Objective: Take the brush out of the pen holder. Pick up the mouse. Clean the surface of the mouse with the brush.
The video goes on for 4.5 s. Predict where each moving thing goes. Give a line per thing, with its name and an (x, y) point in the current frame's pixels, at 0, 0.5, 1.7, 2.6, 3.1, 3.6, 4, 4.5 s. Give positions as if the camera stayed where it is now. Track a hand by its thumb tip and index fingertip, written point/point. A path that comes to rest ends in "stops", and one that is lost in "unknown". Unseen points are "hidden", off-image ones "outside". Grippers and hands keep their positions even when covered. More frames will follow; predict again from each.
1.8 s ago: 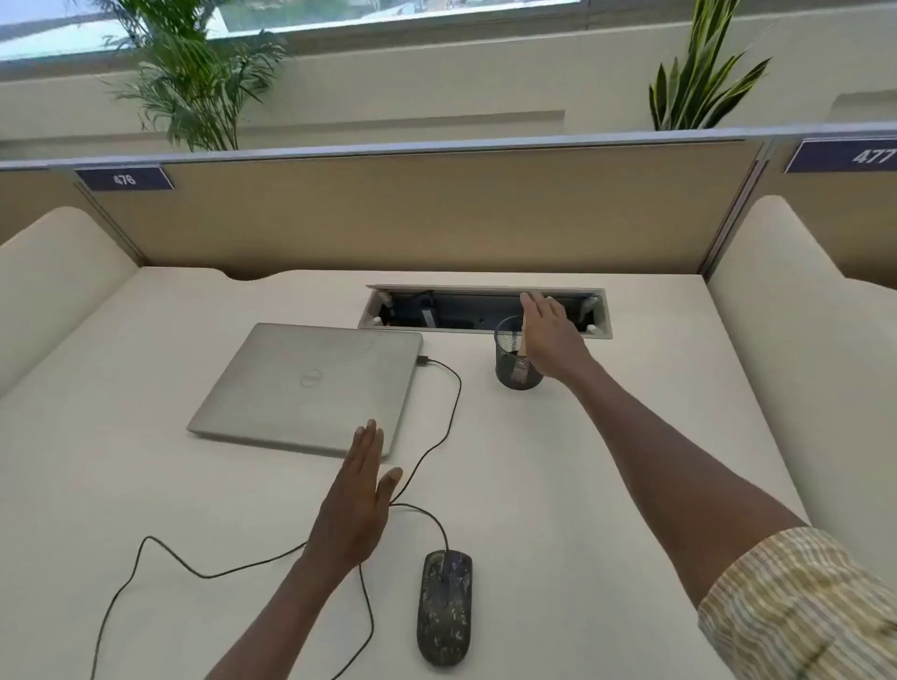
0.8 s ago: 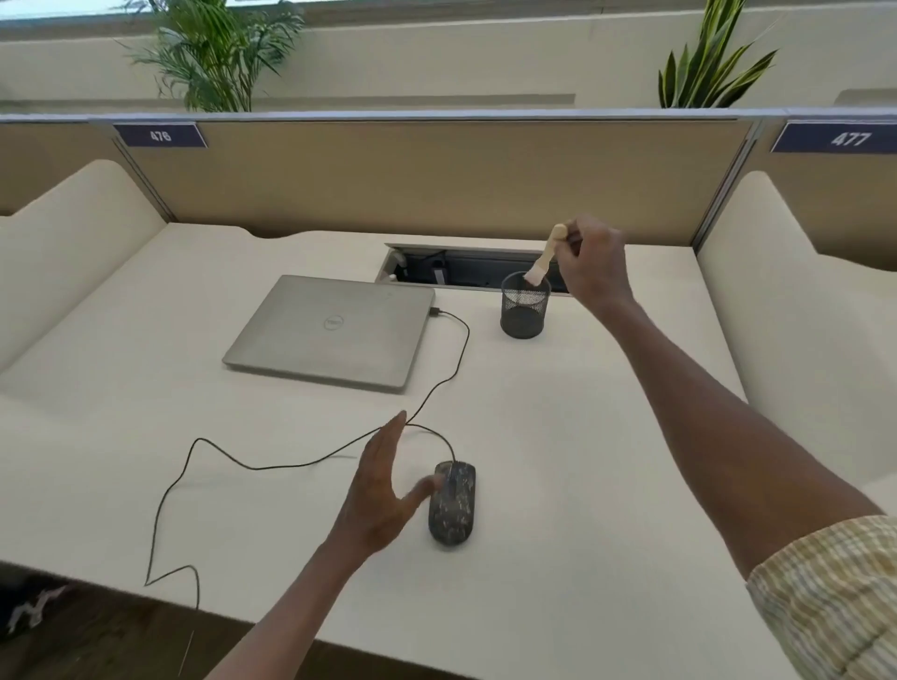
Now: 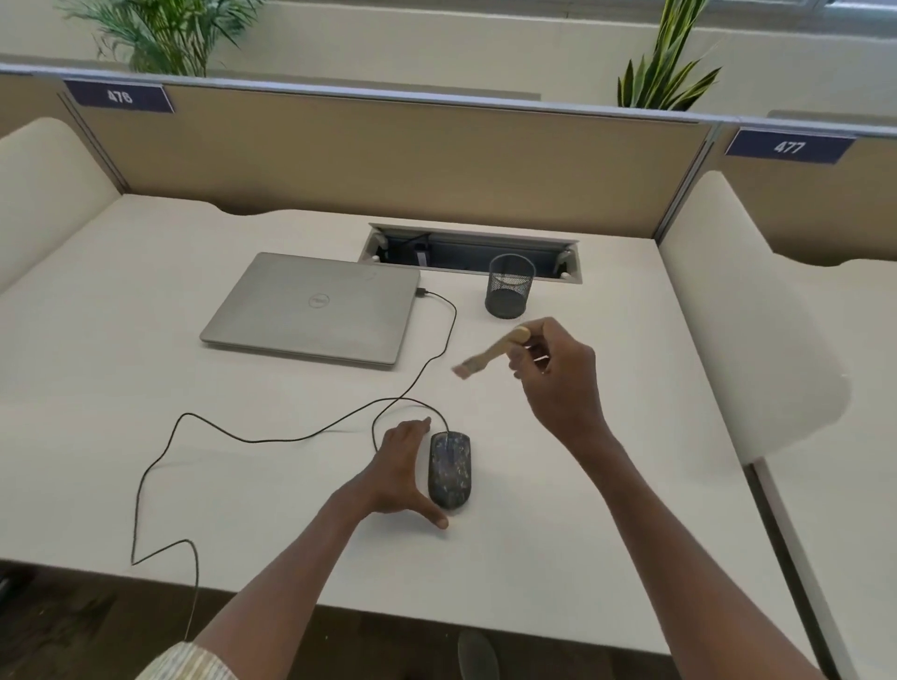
small wooden-handled brush: (492, 352) (518, 383) (525, 480) outside outside outside outside outside
dark wired computer mouse: (450, 470) (450, 468) (412, 536) outside outside outside outside outside
left hand: (453, 523)/(426, 420) (459, 520)/(437, 428) (420, 618)/(404, 478) outside outside outside outside outside
right hand: (516, 347)/(517, 340) (545, 381)/(545, 376) (549, 465)/(587, 418) outside outside outside outside outside

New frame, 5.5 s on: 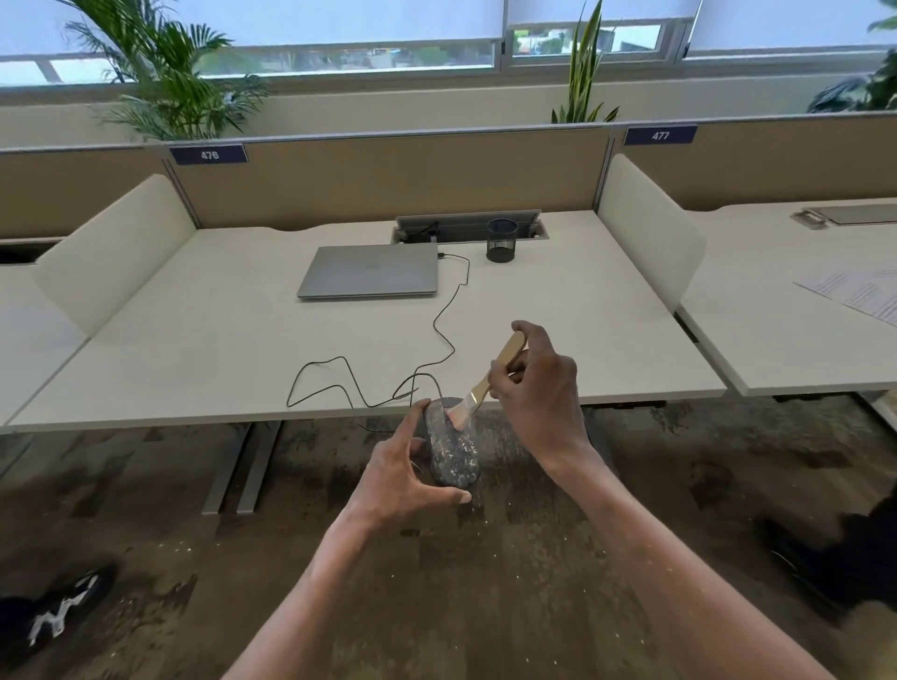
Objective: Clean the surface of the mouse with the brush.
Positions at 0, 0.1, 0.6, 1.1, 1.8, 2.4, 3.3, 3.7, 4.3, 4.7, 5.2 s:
small wooden-handled brush: (488, 380) (493, 376) (497, 371) (509, 376) (513, 395) (505, 411) (511, 423) (509, 422) (498, 446) (505, 429) (492, 383)
dark wired computer mouse: (451, 443) (452, 443) (459, 439) (452, 440) (453, 446) (452, 464) (451, 456) (450, 453) (446, 446) (443, 445) (448, 436)
left hand: (472, 496)/(427, 392) (473, 497)/(428, 392) (478, 494)/(438, 390) (469, 495)/(427, 392) (472, 501)/(433, 401) (470, 516)/(432, 421) (473, 503)/(425, 417) (474, 503)/(429, 419) (473, 489)/(424, 417) (469, 488)/(421, 411) (471, 485)/(426, 401)
right hand: (493, 360)/(514, 319) (498, 356)/(520, 313) (504, 353)/(526, 313) (520, 358)/(542, 322) (519, 379)/(541, 342) (511, 395)/(533, 358) (519, 408)/(534, 380) (516, 409)/(534, 377) (507, 439)/(517, 417) (515, 425)/(529, 400) (507, 377)/(506, 362)

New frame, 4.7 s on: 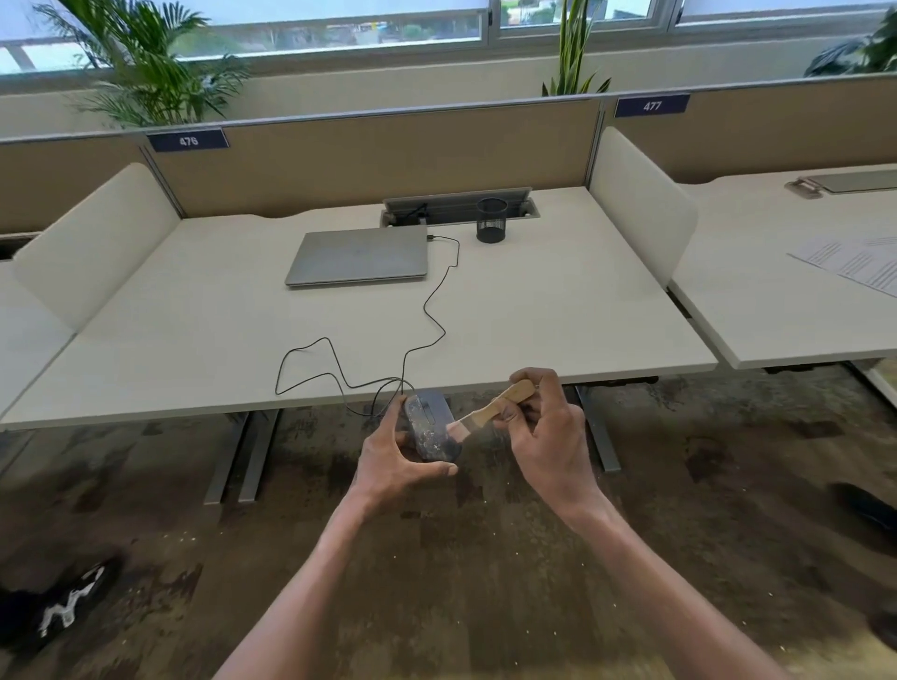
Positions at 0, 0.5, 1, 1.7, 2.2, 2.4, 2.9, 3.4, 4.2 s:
small wooden-handled brush: (492, 409) (478, 364) (478, 377) (454, 365) (457, 376) (467, 400) (484, 367) (496, 391) (460, 397)
dark wired computer mouse: (432, 428) (437, 419) (432, 404) (434, 402) (431, 393) (427, 394) (430, 392) (420, 395) (426, 403)
left hand: (459, 470)/(410, 395) (461, 467)/(414, 385) (455, 450)/(405, 372) (456, 446)/(408, 368) (457, 437)/(411, 364) (452, 435)/(409, 366) (455, 438)/(410, 363) (448, 440)/(399, 365) (450, 451)/(406, 367)
right hand: (502, 405)/(515, 380) (493, 357)/(491, 342) (510, 374)/(491, 364) (482, 357)/(463, 350) (484, 374)/(464, 367) (492, 400)/(471, 396) (516, 369)/(495, 358) (537, 396)/(511, 382) (492, 388)/(465, 382)

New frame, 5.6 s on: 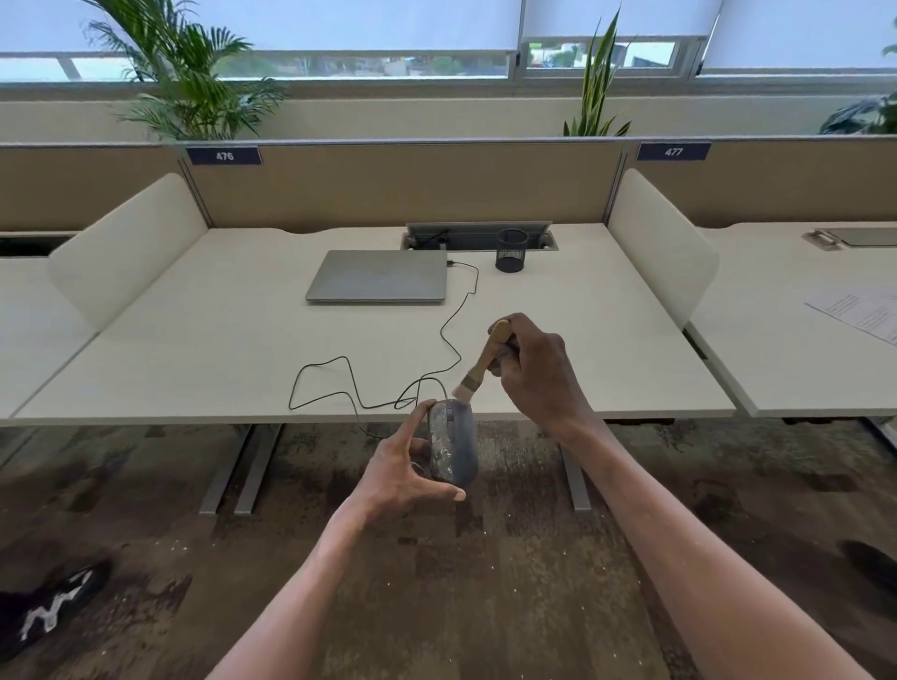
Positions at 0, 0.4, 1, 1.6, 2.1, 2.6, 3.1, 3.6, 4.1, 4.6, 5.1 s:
small wooden-handled brush: (482, 363) (494, 371) (501, 424) (505, 416) (495, 403) (489, 382) (477, 391) (504, 389) (516, 404) (543, 396) (451, 427)
dark wired computer mouse: (453, 443) (451, 432) (435, 414) (435, 414) (447, 430) (467, 449) (476, 457) (470, 444) (466, 444) (462, 449) (470, 455)
left hand: (466, 499)/(431, 395) (468, 484)/(427, 388) (459, 462)/(411, 381) (459, 463)/(410, 379) (465, 485)/(428, 389) (478, 508)/(452, 395) (484, 515)/(457, 396) (502, 500)/(443, 428) (485, 477)/(412, 431) (471, 483)/(402, 446) (480, 485)/(411, 438)
right hand: (512, 348)/(496, 341) (532, 363)/(509, 354) (543, 426)/(518, 411) (534, 413)/(519, 397) (525, 396)/(511, 384) (507, 374)/(500, 370) (483, 392)/(483, 389) (507, 391)/(508, 392) (521, 406)/(520, 406) (565, 386)/(563, 389) (452, 414)/(441, 387)

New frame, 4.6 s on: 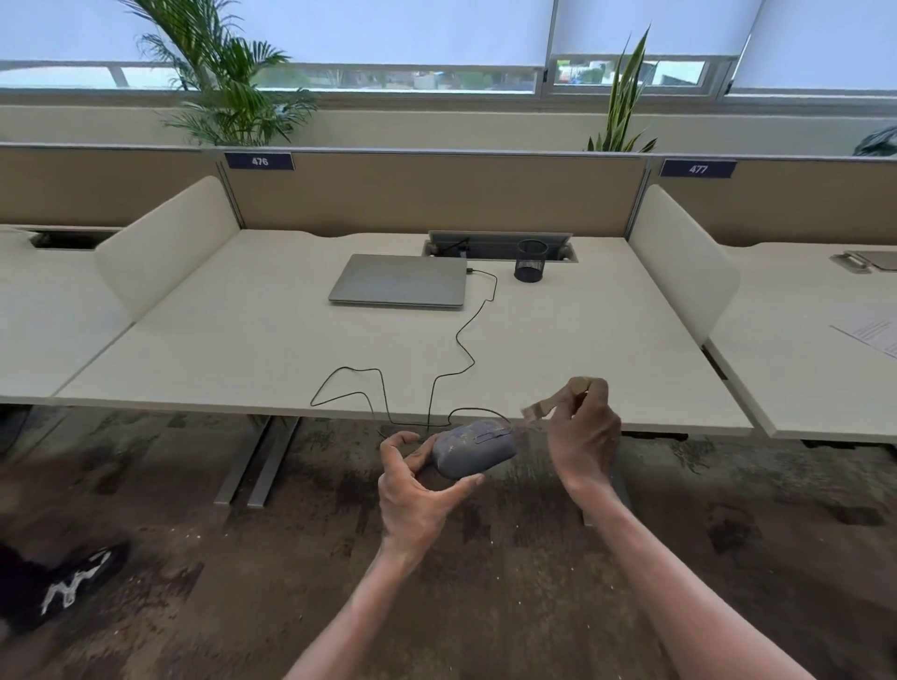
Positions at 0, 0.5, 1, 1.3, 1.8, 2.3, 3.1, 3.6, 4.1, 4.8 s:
small wooden-handled brush: (555, 400) (464, 422) (434, 418) (425, 418) (434, 396) (445, 396) (465, 420) (475, 407) (458, 407) (484, 397)
dark wired computer mouse: (474, 447) (481, 453) (478, 462) (476, 460) (480, 450) (479, 449) (485, 473) (484, 470) (488, 469) (481, 472)
left hand: (481, 481)/(416, 440) (489, 482)/(425, 434) (487, 485)/(429, 432) (487, 482)/(426, 429) (487, 482)/(429, 427) (484, 480)/(424, 425) (486, 508)/(428, 448) (487, 506)/(428, 442) (489, 506)/(434, 442) (479, 510)/(428, 451)
right hand: (578, 391)/(576, 394) (466, 409)/(457, 382) (430, 393)/(424, 380) (422, 392)/(417, 382) (436, 369)/(430, 360) (451, 374)/(446, 364) (469, 402)/(463, 381) (480, 390)/(476, 367) (463, 389)/(457, 362) (497, 377)/(493, 360)

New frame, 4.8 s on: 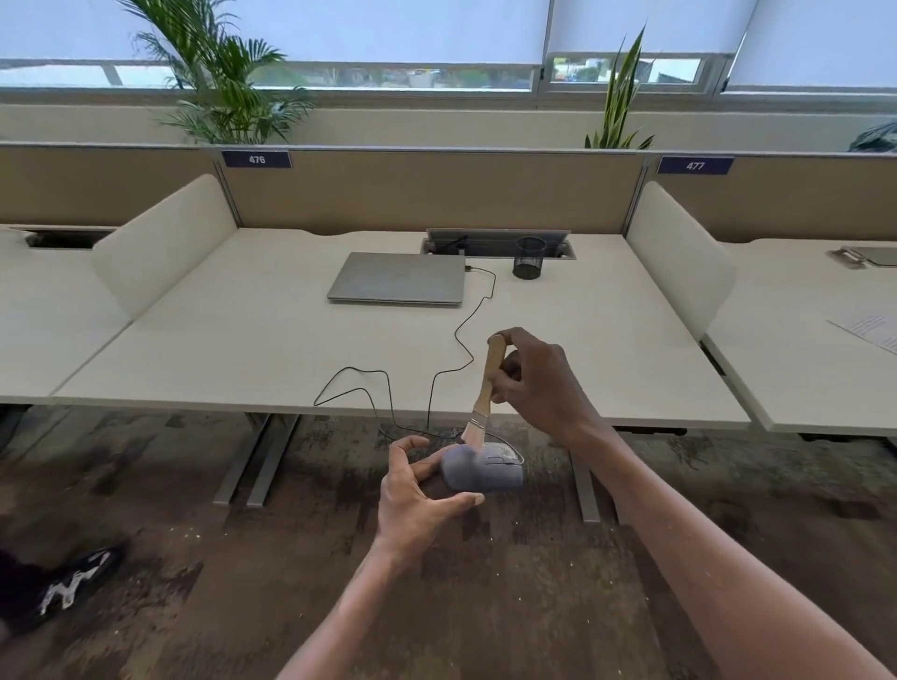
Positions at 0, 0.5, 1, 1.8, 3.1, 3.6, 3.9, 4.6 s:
small wooden-handled brush: (485, 391) (500, 398) (498, 414) (484, 406) (504, 413) (509, 405) (511, 417) (499, 416)
dark wired computer mouse: (482, 467) (481, 468) (474, 473) (479, 484) (456, 482) (454, 479) (460, 481) (453, 479)
left hand: (481, 504)/(429, 446) (483, 504)/(426, 446) (475, 509)/(422, 453) (480, 521)/(430, 462) (447, 522)/(405, 470) (447, 518)/(405, 467) (454, 522)/(410, 471) (445, 522)/(406, 473)
right hand: (498, 372)/(493, 354) (508, 382)/(508, 359) (507, 399)/(507, 375) (496, 388)/(495, 375) (521, 395)/(515, 376) (535, 393)/(522, 376) (542, 405)/(519, 393) (529, 402)/(506, 389)

